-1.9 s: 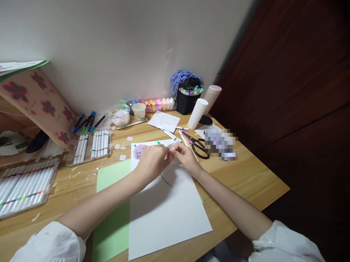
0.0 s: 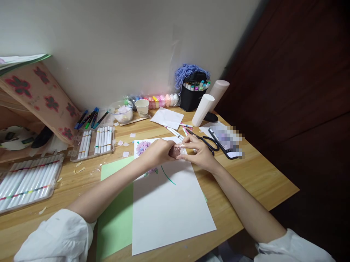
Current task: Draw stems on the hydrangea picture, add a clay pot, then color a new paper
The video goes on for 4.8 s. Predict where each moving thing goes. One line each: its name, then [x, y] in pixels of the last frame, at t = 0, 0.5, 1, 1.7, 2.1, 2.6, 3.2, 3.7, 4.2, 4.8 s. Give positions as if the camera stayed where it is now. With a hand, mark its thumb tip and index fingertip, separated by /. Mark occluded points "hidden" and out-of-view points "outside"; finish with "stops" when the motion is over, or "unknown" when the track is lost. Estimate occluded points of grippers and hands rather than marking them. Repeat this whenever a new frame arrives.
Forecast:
brown clay in clear plastic bag: [176, 151] [182, 154] [177, 154] [176, 150] [178, 154] [154, 127] [140, 119] stops
left hand: [175, 157]/[171, 155] [180, 159]/[178, 160] [175, 160]/[171, 160] [176, 155]/[172, 155] [177, 158]/[173, 159] [162, 131]/[155, 134] [185, 144]/[194, 140] [193, 143]/[193, 141] [182, 133]/[181, 139] [177, 133]/[179, 133]
right hand: [177, 157]/[174, 147] [180, 156]/[179, 157] [177, 159]/[177, 159] [186, 148]/[182, 145] [183, 156]/[176, 157] [199, 130]/[196, 135] [183, 147]/[184, 147] [184, 141]/[185, 143] [185, 142]/[187, 140] [188, 137]/[185, 138]

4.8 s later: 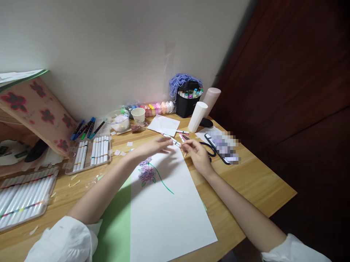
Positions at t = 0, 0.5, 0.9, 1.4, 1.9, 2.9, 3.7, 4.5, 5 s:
brown clay in clear plastic bag: [137, 129] [137, 129] [135, 129] [167, 144] [174, 144] [175, 151] [178, 153] [177, 147] [145, 142]
right hand: [184, 145]/[181, 146] [186, 141]/[190, 152] [181, 146]/[176, 154] [181, 148]/[175, 146] [181, 146]/[181, 143] [179, 152]/[176, 145] [184, 150]/[181, 148] [180, 150]/[181, 149] [189, 142]/[186, 141]

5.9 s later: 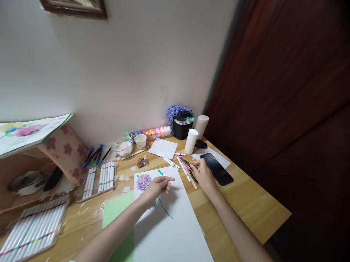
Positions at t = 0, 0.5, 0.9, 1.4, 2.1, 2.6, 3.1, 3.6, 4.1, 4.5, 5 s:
brown clay in clear plastic bag: [142, 162] [142, 162] [142, 162] [142, 162] [142, 162] [142, 162] [142, 162] [142, 162] [142, 162] [142, 163] [150, 161]
left hand: [174, 180]/[175, 181] [179, 185]/[181, 186] [170, 172]/[184, 180] [174, 179]/[177, 177] [171, 170]/[184, 174] [174, 181]/[175, 168] [180, 187]/[182, 177] [169, 181]/[179, 186] [168, 189]/[168, 195] [137, 160]/[138, 164] [149, 158]/[146, 156]
right hand: [192, 166]/[195, 167] [210, 167]/[210, 167] [171, 187]/[167, 178] [176, 180]/[169, 172] [164, 198]/[160, 175] [156, 221]/[150, 192] [155, 225]/[148, 194] [172, 197]/[170, 192] [168, 191]/[164, 194] [153, 161]/[156, 157] [147, 157]/[147, 158]

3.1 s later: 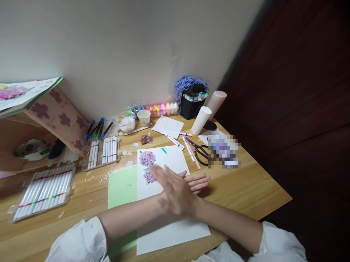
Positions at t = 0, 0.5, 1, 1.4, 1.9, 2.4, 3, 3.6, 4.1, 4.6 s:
brown clay in clear plastic bag: [145, 139] [145, 139] [145, 139] [145, 140] [152, 139] [146, 136] [143, 130] [145, 133] [147, 134] [140, 135]
left hand: [184, 167]/[187, 157] [173, 160]/[184, 166] [173, 168]/[171, 173] [139, 137]/[140, 141] [152, 136]/[149, 133] [145, 133]/[144, 134] [147, 130]/[145, 127] [150, 135]/[144, 138] [151, 136]/[144, 139] [145, 136]/[143, 135]
right hand: [157, 200]/[151, 172] [176, 176]/[173, 171] [171, 170]/[167, 172] [156, 139]/[159, 134] [150, 134]/[150, 136] [146, 138]/[144, 139] [151, 134]/[146, 135] [151, 131]/[152, 132] [151, 133]/[153, 130] [157, 135]/[155, 131]

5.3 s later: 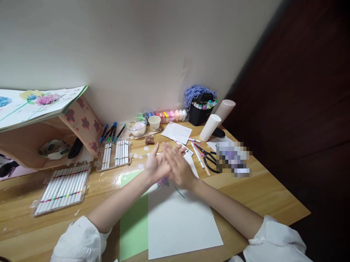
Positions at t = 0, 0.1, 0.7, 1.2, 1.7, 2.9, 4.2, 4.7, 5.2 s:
white marker with green tip: [197, 155] [197, 155] [197, 153] [195, 163] [202, 180] [205, 163] [185, 168] stops
white marker cap: hidden hidden hidden [184, 176] [176, 191] [160, 217] [170, 202] stops
left hand: [171, 145]/[185, 149] [175, 148]/[184, 145] [159, 161]/[160, 170] [181, 183]/[179, 184] [173, 193]/[169, 199] [167, 207]/[161, 227] [172, 203]/[169, 208] stops
right hand: [161, 174]/[162, 146] [157, 178]/[159, 146] [198, 154]/[197, 154] [190, 164]/[192, 166] [184, 179]/[188, 182] [189, 165]/[186, 164] [175, 173]/[174, 173] [176, 174]/[175, 174] [178, 176]/[177, 176]

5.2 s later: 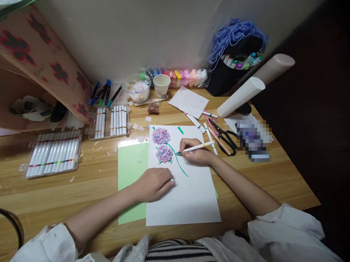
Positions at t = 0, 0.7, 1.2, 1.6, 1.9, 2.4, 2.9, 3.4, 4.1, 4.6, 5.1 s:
white marker with green tip: [196, 148] [198, 156] [200, 159] [201, 160] [204, 163] [208, 167] [195, 161] [193, 163] [193, 165] [195, 164] [189, 170]
right hand: [184, 154]/[183, 154] [185, 160]/[184, 161] [187, 164]/[187, 166] [190, 167]/[189, 169] [191, 170]/[191, 172] [197, 175]/[196, 177] [182, 164]/[181, 162] [179, 165]/[178, 165] [180, 166]/[178, 166] [181, 166]/[181, 166] [173, 168]/[173, 165]

